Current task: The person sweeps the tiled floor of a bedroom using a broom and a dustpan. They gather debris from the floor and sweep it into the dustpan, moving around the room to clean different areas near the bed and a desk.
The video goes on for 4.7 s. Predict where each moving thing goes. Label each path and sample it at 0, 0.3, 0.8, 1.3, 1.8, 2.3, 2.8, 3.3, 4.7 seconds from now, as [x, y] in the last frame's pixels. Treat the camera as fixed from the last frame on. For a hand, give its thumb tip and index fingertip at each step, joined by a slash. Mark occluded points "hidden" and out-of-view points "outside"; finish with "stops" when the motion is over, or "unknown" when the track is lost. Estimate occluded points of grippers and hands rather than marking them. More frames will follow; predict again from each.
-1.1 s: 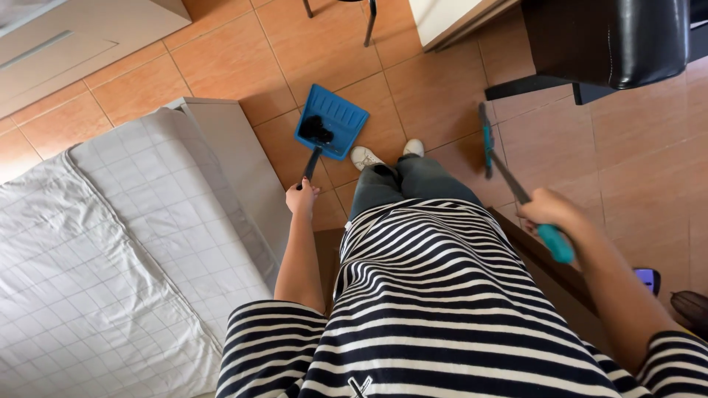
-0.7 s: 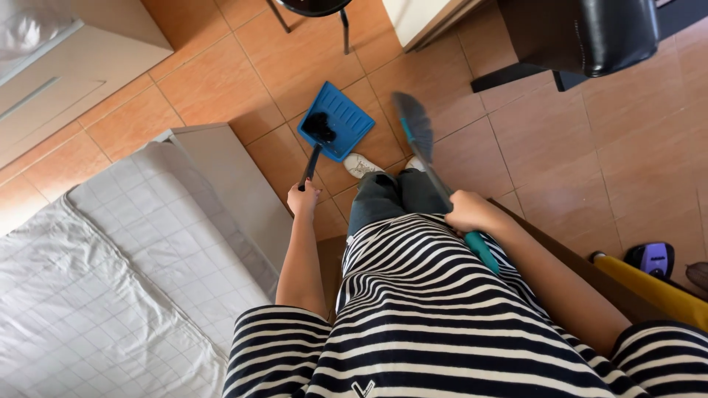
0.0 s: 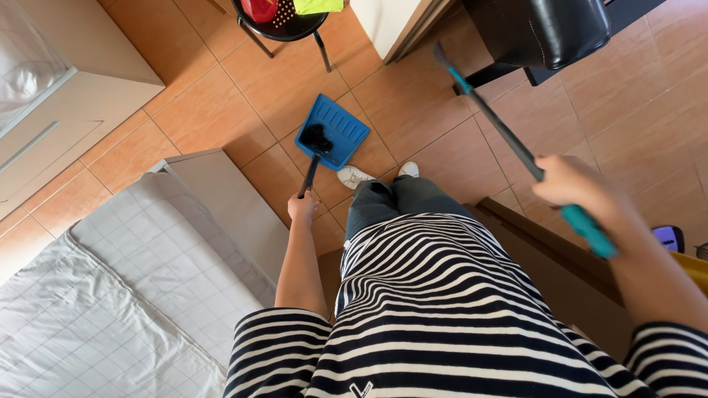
blue long-handled dustpan: [330, 135] [329, 135] [307, 145] [305, 145] [332, 114] [354, 88] [353, 76] stops
grey and teal broom: [511, 139] [441, 151] [433, 159] [468, 147] [478, 139] [499, 94] [516, 80] [492, 87] outside
left hand: [308, 189]/[308, 192] [309, 191]/[306, 193] [296, 195]/[302, 200] [295, 188]/[296, 191] [311, 139]/[307, 134] [346, 92]/[343, 73] [370, 53]/[366, 31] [372, 41]/[351, 11] [438, 10]/[424, 14]
right hand: [536, 186]/[530, 168] [462, 196]/[465, 192] [480, 195]/[462, 164] [507, 192]/[499, 162] [514, 167]/[504, 159] [544, 117]/[529, 115] [564, 101]/[544, 91] [545, 110]/[531, 110] outside

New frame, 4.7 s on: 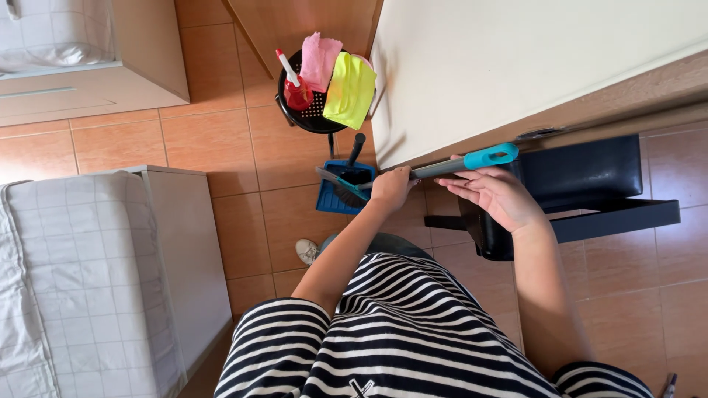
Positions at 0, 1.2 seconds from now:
left hand: [416, 179]/[407, 175] [393, 188]/[378, 160]
right hand: [472, 173]/[453, 162] [396, 214]/[395, 202]

